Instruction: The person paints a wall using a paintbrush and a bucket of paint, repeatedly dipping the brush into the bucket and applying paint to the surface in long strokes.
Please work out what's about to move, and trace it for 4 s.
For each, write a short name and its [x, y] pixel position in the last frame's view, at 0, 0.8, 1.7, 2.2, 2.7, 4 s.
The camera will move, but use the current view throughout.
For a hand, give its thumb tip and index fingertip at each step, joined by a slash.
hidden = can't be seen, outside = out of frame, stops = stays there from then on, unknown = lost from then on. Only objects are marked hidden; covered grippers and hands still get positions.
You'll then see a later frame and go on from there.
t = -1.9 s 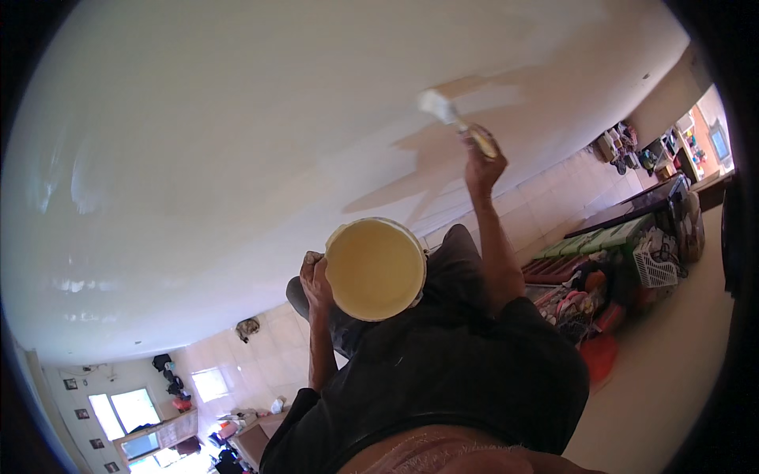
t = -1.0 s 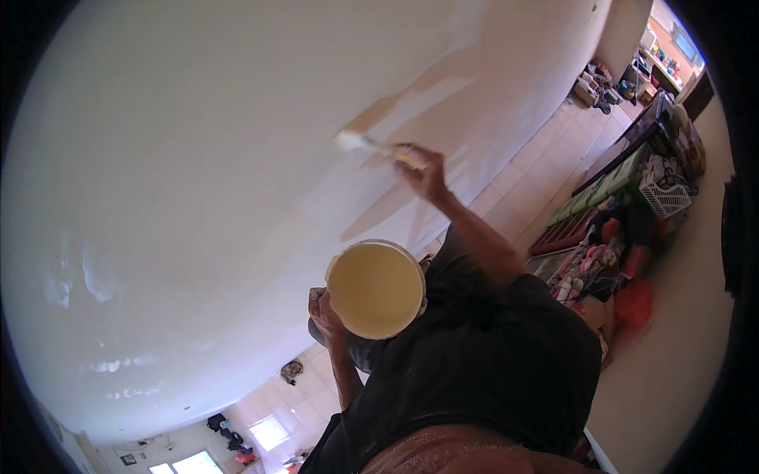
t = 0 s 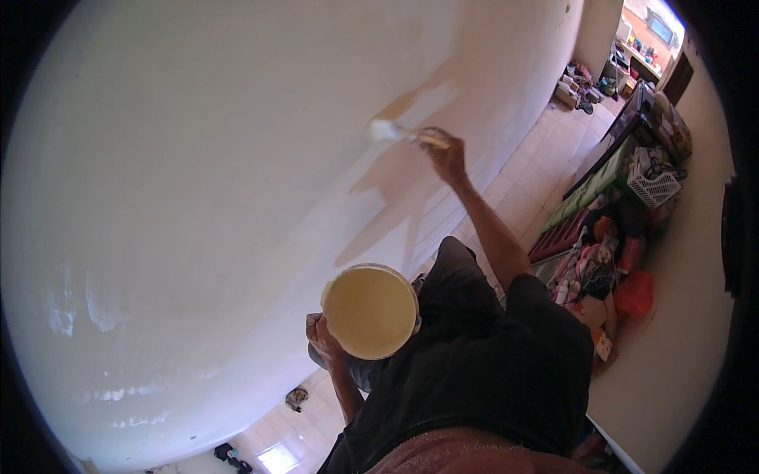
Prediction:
yellow-handled paintbrush: [406, 134] [331, 217] [450, 117] [367, 294] [373, 297] [379, 318]
right hand: [419, 143]/[420, 134] [345, 232]/[342, 221] [466, 126]/[468, 121] [374, 293]/[368, 284] [376, 299]/[374, 290] [379, 320]/[377, 312]

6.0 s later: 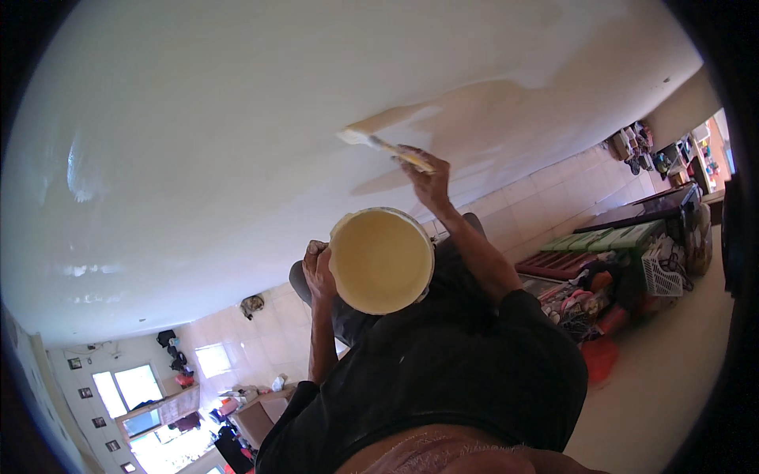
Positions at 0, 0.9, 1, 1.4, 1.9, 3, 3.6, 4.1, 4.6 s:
yellow-handled paintbrush: [385, 147] [373, 167] [358, 174] [431, 131] [499, 112] [510, 105] [423, 134] [569, 110] [430, 207]
right hand: [404, 162]/[403, 150] [386, 183]/[386, 171] [375, 187]/[372, 173] [443, 146]/[445, 134] [502, 126]/[506, 118] [511, 118]/[516, 111] [436, 148]/[439, 137] [573, 119]/[575, 114] [445, 198]/[445, 186]

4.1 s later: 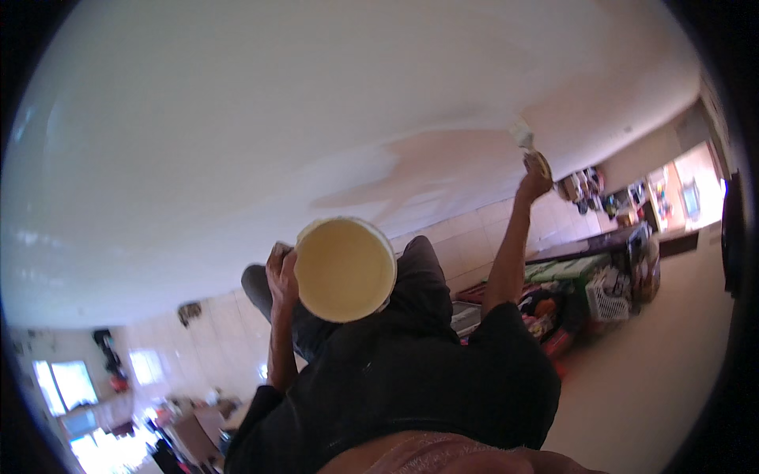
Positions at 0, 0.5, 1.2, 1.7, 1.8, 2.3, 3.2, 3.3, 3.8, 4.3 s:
yellow-handled paintbrush: [530, 149] [400, 220] [357, 253] [345, 278] [343, 260] [368, 264] [366, 263] [359, 280] [357, 243] [355, 288]
right hand: [532, 157]/[535, 153] [416, 213]/[416, 202] [362, 257]/[361, 246] [353, 278]/[351, 269] [355, 270]/[349, 257] [377, 266]/[374, 259] [374, 269]/[371, 256] [367, 279]/[365, 272] [371, 255]/[365, 243] [364, 285]/[362, 279]

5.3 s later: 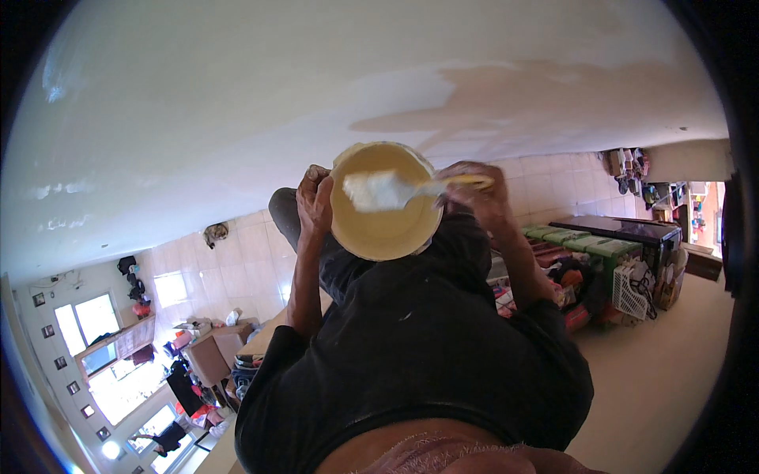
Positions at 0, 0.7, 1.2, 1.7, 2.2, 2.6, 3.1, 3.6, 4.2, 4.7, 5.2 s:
paint bucket: [384, 200] [376, 202] [378, 201] [369, 201] [368, 201] [367, 197] [367, 199] [383, 201] stops
yellow-handled paintbrush: [415, 190] [395, 99] [511, 108] [386, 110] [493, 96] [520, 95] [453, 94] [506, 101] [376, 107] [552, 108] [520, 122]
right hand: [451, 187]/[441, 178] [414, 115]/[412, 103] [508, 127]/[514, 118] [399, 125]/[398, 113] [502, 110]/[505, 104] [519, 110]/[524, 104] [463, 111]/[468, 101] [508, 115]/[513, 107] [396, 120]/[396, 109] [554, 126]/[556, 120] [549, 138]/[549, 128]

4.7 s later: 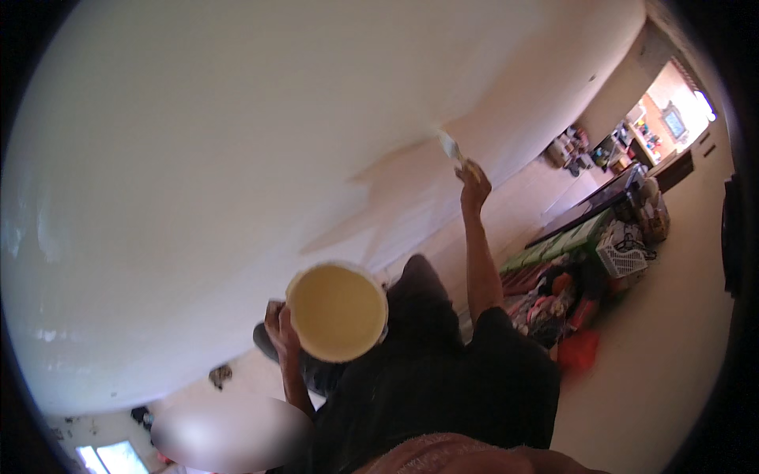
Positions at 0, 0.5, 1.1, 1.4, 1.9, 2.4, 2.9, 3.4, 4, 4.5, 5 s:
yellow-handled paintbrush: [457, 154] [416, 193] [342, 286] [341, 292] [343, 297] [345, 297] [336, 310] [323, 294] [351, 322] [329, 286] [354, 326]
right hand: [465, 169]/[466, 162] [446, 193]/[443, 183] [352, 289]/[346, 277] [348, 298]/[343, 286] [349, 301]/[346, 291] [353, 302]/[348, 290] [344, 311]/[339, 302] [347, 304]/[333, 293] [361, 312]/[361, 310] [356, 297]/[340, 283] [366, 318]/[364, 313]

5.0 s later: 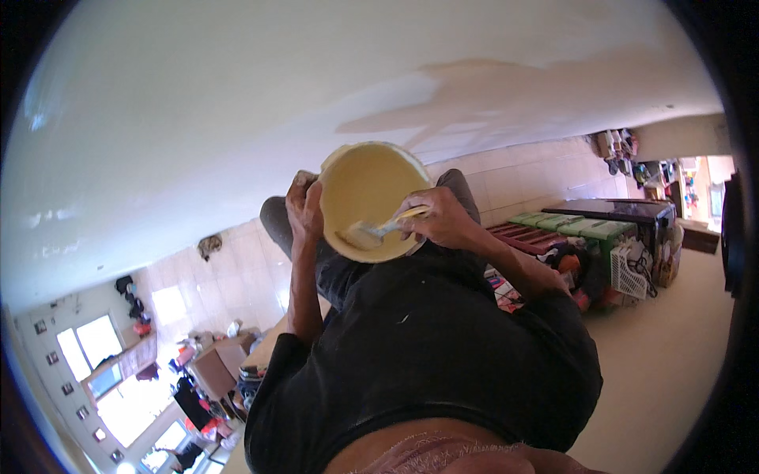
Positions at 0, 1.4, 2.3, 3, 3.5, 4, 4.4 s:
yellow-handled paintbrush: [385, 226] [376, 168] [376, 171] [381, 221] [381, 191] [414, 141] hidden
right hand: [403, 221]/[401, 215] [395, 186]/[387, 167] [389, 191]/[382, 174] [387, 210]/[389, 214] [383, 191]/[390, 189] [449, 125]/[442, 123] unknown

